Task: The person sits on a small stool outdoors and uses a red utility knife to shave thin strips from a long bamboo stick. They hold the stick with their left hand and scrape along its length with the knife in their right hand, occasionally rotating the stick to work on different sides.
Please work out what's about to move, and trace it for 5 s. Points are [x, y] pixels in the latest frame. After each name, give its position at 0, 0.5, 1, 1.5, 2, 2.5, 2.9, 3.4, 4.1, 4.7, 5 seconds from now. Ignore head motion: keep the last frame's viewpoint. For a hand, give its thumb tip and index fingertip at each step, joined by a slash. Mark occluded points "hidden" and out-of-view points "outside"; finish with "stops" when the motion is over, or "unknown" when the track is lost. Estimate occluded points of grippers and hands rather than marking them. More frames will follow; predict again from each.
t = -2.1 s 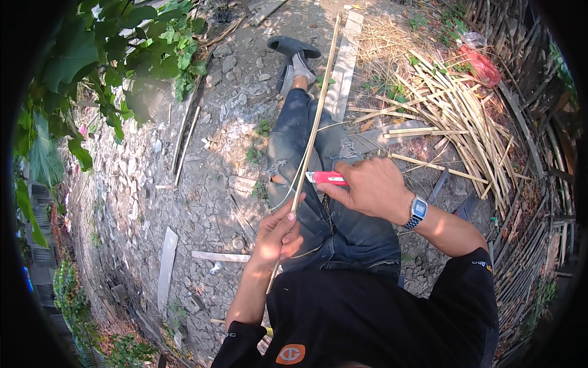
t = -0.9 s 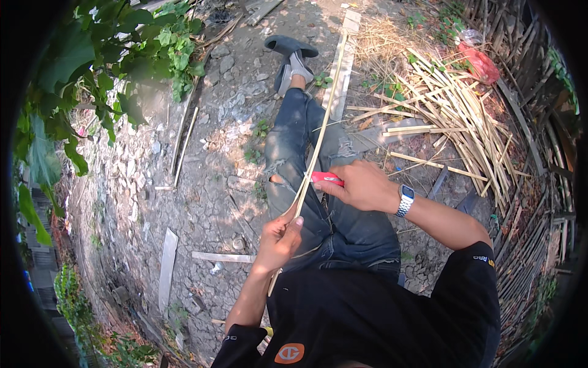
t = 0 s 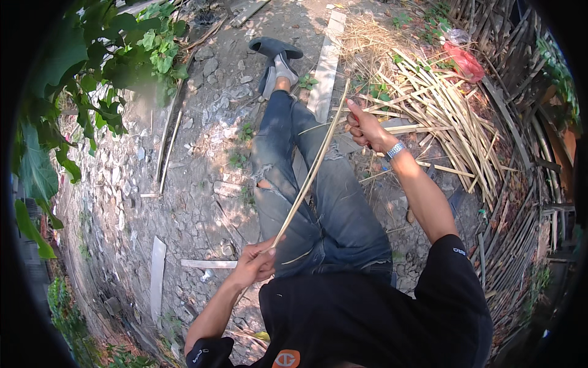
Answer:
long bamboo stick: [317, 164] [313, 168] [309, 166] [304, 158] [306, 160] [309, 164] [306, 169] [292, 202] [289, 196] stops
red utility knife: [355, 110] [357, 106] [353, 108] [359, 101] [357, 98] [364, 107] [362, 114] [335, 159] [327, 153] [327, 150] [336, 158]
left hand: [273, 251]/[284, 236] [266, 262]/[270, 245] [261, 259]/[264, 243] [255, 253]/[262, 237] [259, 254]/[267, 238] [259, 256]/[261, 239] [250, 263]/[254, 247] [246, 270]/[249, 260] [246, 264]/[248, 256] [248, 264]/[247, 254] [244, 262]/[244, 250]
right hand: [350, 100]/[361, 123] [352, 110]/[369, 107] [350, 115]/[363, 111] [365, 115]/[362, 92] [372, 118]/[362, 90] [364, 108]/[363, 117] [359, 113]/[364, 128] [333, 164]/[341, 164] [326, 154]/[332, 162] [324, 154]/[339, 156] [327, 157]/[334, 165]

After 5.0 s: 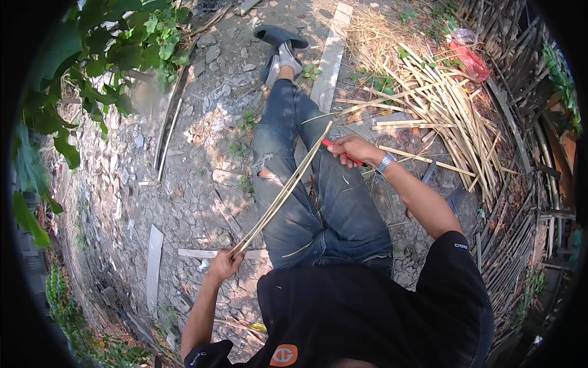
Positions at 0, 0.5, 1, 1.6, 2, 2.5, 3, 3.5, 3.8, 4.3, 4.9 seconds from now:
long bamboo stick: [289, 187] [286, 193] [288, 189] [284, 188] [288, 186] [289, 176] [328, 92] [303, 72] [284, 57] [320, 135] [302, 116]
red utility knife: [338, 151] [330, 147] [333, 141] [332, 138] [335, 149] [361, 128] [347, 100] [330, 86] [337, 75] [335, 132] [313, 177]
left hand: [243, 254]/[243, 242] [240, 256]/[241, 245] [240, 254]/[240, 244] [240, 253]/[238, 242] [239, 253]/[238, 242] [242, 250]/[241, 239] [282, 187]/[283, 185] [229, 139]/[212, 117] [141, 122]/[188, 103] [281, 204]/[296, 205] [275, 191]/[296, 210]
right hand: [329, 149]/[337, 157] [323, 153]/[341, 147] [326, 137]/[339, 156] [325, 143]/[343, 144] [327, 130]/[341, 150] [350, 124]/[355, 139] [324, 101]/[323, 104] [315, 93]/[322, 84] [328, 85]/[322, 74] [346, 127]/[336, 118] [310, 181]/[317, 175]

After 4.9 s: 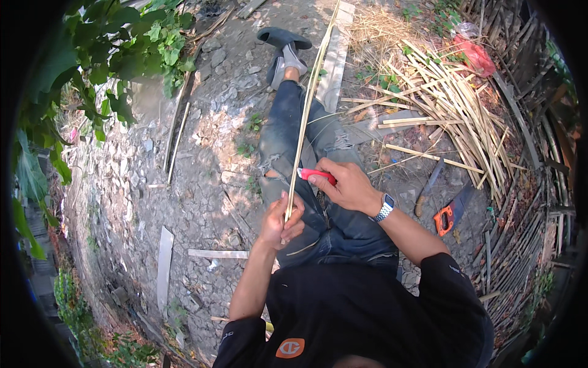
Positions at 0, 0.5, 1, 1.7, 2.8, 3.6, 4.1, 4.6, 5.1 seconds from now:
long bamboo stick: [305, 115] [306, 112] [308, 114] [299, 122] [317, 133] [324, 153] [319, 151] [308, 147] [307, 161]
red utility knife: [317, 176] [318, 180] [318, 183] [315, 186] [323, 179] [363, 122] [360, 100] [344, 113] [347, 133]
left hand: [280, 190]/[301, 209] [281, 193]/[302, 209] [282, 194]/[301, 214] [278, 194]/[292, 222] [290, 201]/[295, 226] [275, 232]/[274, 258] [268, 225]/[266, 250] [267, 213]/[277, 214] [263, 225]/[263, 229]
right hand: [314, 180]/[321, 174] [316, 183]/[324, 178] [315, 189]/[323, 180] [313, 191]/[324, 183] [318, 188]/[331, 179] [358, 130]/[371, 125] [357, 104]/[364, 119] [339, 117]/[352, 124] [345, 137]/[357, 142]

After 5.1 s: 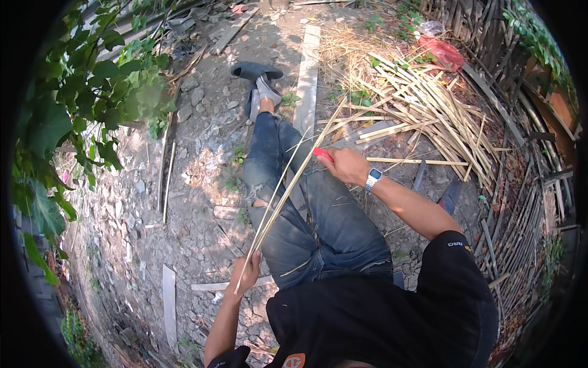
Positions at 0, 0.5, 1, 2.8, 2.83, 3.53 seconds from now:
long bamboo stick: [290, 187] [290, 173] [287, 171] [328, 116] [329, 116] [330, 105]
red utility knife: [322, 155] [311, 155] [377, 172] [384, 206] stops
machete with wooden handle: [418, 178] [418, 178] [418, 178] [395, 118] [390, 116] [356, 114]
left hand: [257, 252]/[258, 256] [253, 242]/[252, 251] [257, 243]/[265, 251] [327, 109]/[317, 109] [327, 106]/[318, 104] [330, 90]/[316, 99]
right hand: [321, 158]/[334, 161] [312, 146]/[316, 166] [371, 176]/[378, 176] [383, 157]/[377, 159] [383, 154]/[377, 157] [359, 142]/[356, 158]

